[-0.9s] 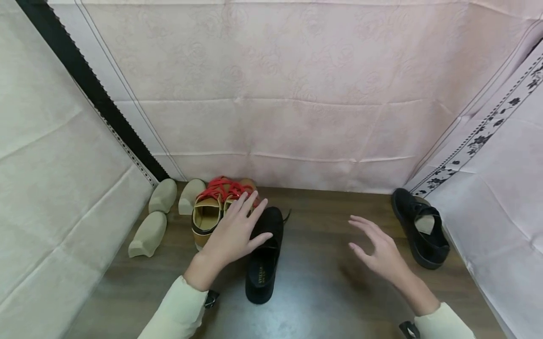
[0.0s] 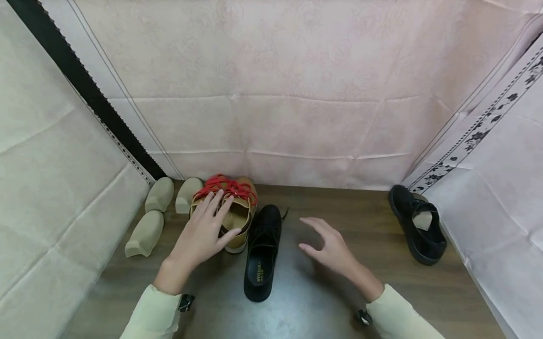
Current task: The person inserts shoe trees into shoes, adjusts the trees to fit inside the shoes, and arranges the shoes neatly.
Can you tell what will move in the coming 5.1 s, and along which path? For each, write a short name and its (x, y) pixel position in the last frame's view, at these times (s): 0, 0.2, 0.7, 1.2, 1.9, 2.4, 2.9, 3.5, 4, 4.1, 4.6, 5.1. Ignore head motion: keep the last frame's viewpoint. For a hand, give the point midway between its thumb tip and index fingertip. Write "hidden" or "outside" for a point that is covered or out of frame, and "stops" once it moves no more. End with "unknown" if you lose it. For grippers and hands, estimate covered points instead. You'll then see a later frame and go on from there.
beige foam shoe tree: (145, 234) (145, 234) (145, 234) (145, 234) (145, 234) (145, 234) (150, 227) (150, 227) (150, 228) (150, 228) (152, 222) (155, 214)
left hand: (234, 214) (227, 213) (210, 213) (196, 213) (169, 218) (152, 223) (144, 231) (142, 237) (142, 238) (142, 238) (142, 233) (143, 226)
right hand: (297, 233) (287, 237) (274, 240) stops

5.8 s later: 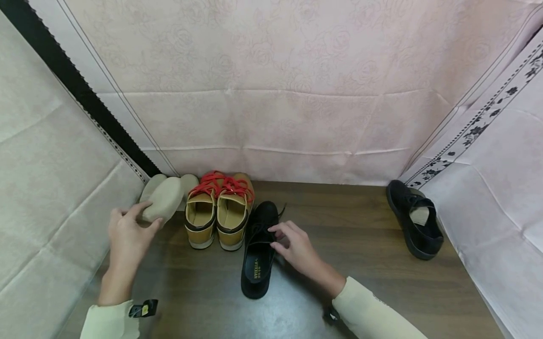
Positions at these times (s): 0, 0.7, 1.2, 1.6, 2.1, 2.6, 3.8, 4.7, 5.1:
beige foam shoe tree: (162, 202) (182, 203) (198, 208) (204, 212) (215, 222) (222, 235) (237, 256) (249, 259) (254, 260)
left hand: (153, 212) (170, 212) (184, 215) (188, 217) (197, 224) (204, 235) (229, 250) (244, 258) (253, 260)

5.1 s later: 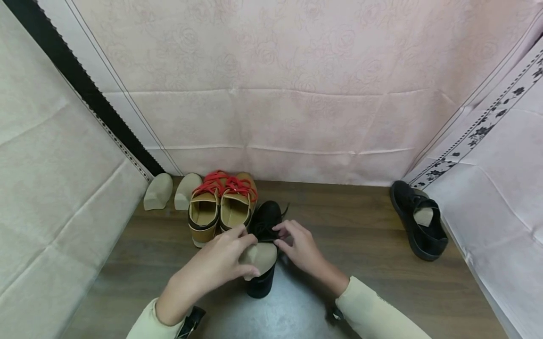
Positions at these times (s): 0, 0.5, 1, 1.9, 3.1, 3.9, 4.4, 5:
beige foam shoe tree: (258, 259) (260, 261) (262, 260) (265, 256) (265, 252) (265, 249) stops
left hand: (256, 259) (259, 260) (262, 257) (267, 252) (266, 247) (265, 242) stops

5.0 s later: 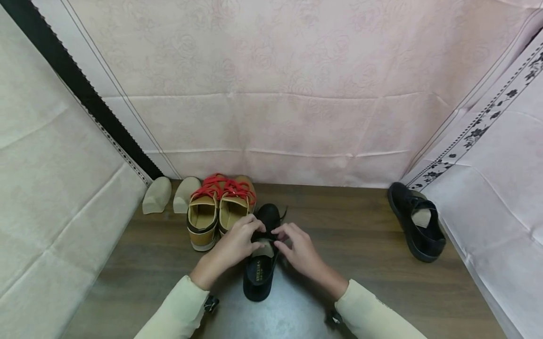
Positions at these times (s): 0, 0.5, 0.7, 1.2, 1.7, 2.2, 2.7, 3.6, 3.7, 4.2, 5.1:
black lace-up shoe: (262, 252) (262, 252) (262, 252) (262, 252) (262, 252) (262, 252) (262, 252) (263, 252) (264, 251) (273, 250) (290, 246)
beige foam shoe tree: (264, 249) (264, 247) (264, 247) (264, 247) (263, 247) (263, 247) (263, 247) (264, 246) (265, 246) (274, 244) (292, 241)
left hand: (263, 240) (262, 239) (262, 239) (261, 239) (260, 235) (254, 226) (249, 223) (245, 224) (245, 225) (252, 227) (264, 231)
right hand: (271, 238) (270, 238) (271, 239) (271, 239) (270, 254) (257, 284) (254, 290) (257, 287) (259, 286) (270, 283) (290, 278)

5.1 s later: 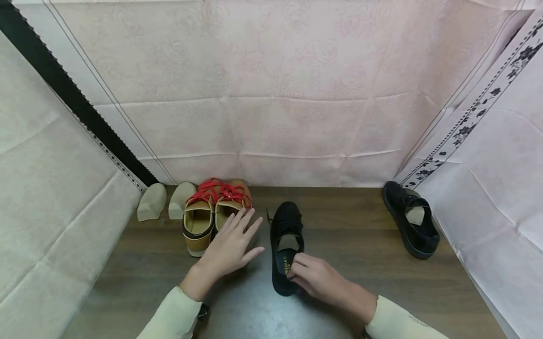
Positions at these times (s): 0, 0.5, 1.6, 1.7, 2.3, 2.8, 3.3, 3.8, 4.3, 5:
black lace-up shoe: (287, 248) (299, 244) (320, 237) (322, 237) (335, 234) (345, 229) (357, 226) (363, 224) (369, 222) (375, 218)
beige foam shoe tree: (288, 242) (301, 239) (322, 232) (324, 231) (337, 227) (347, 223) (359, 219) (367, 217) (372, 215) (379, 212)
left hand: (261, 234) (267, 233) (282, 233) (283, 233) (290, 231) (295, 231) (300, 231) (308, 234) unknown
right hand: (288, 279) (300, 275) (323, 266) (325, 265) (339, 259) (349, 253) (361, 248) (368, 245) (373, 241) (385, 238)

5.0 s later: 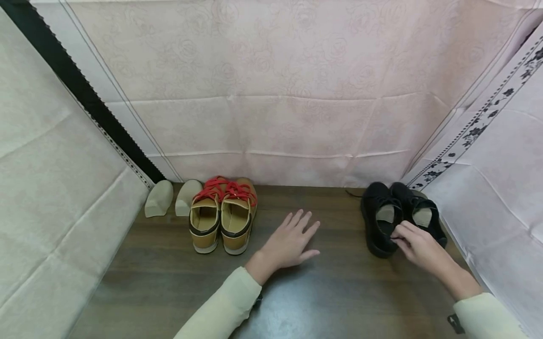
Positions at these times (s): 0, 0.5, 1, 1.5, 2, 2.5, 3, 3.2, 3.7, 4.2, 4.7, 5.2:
right hand: (391, 239) (398, 241) (406, 242) (409, 240) (404, 240) (382, 235) (355, 234) (344, 234) (323, 235) (307, 234) (301, 233) (299, 234)

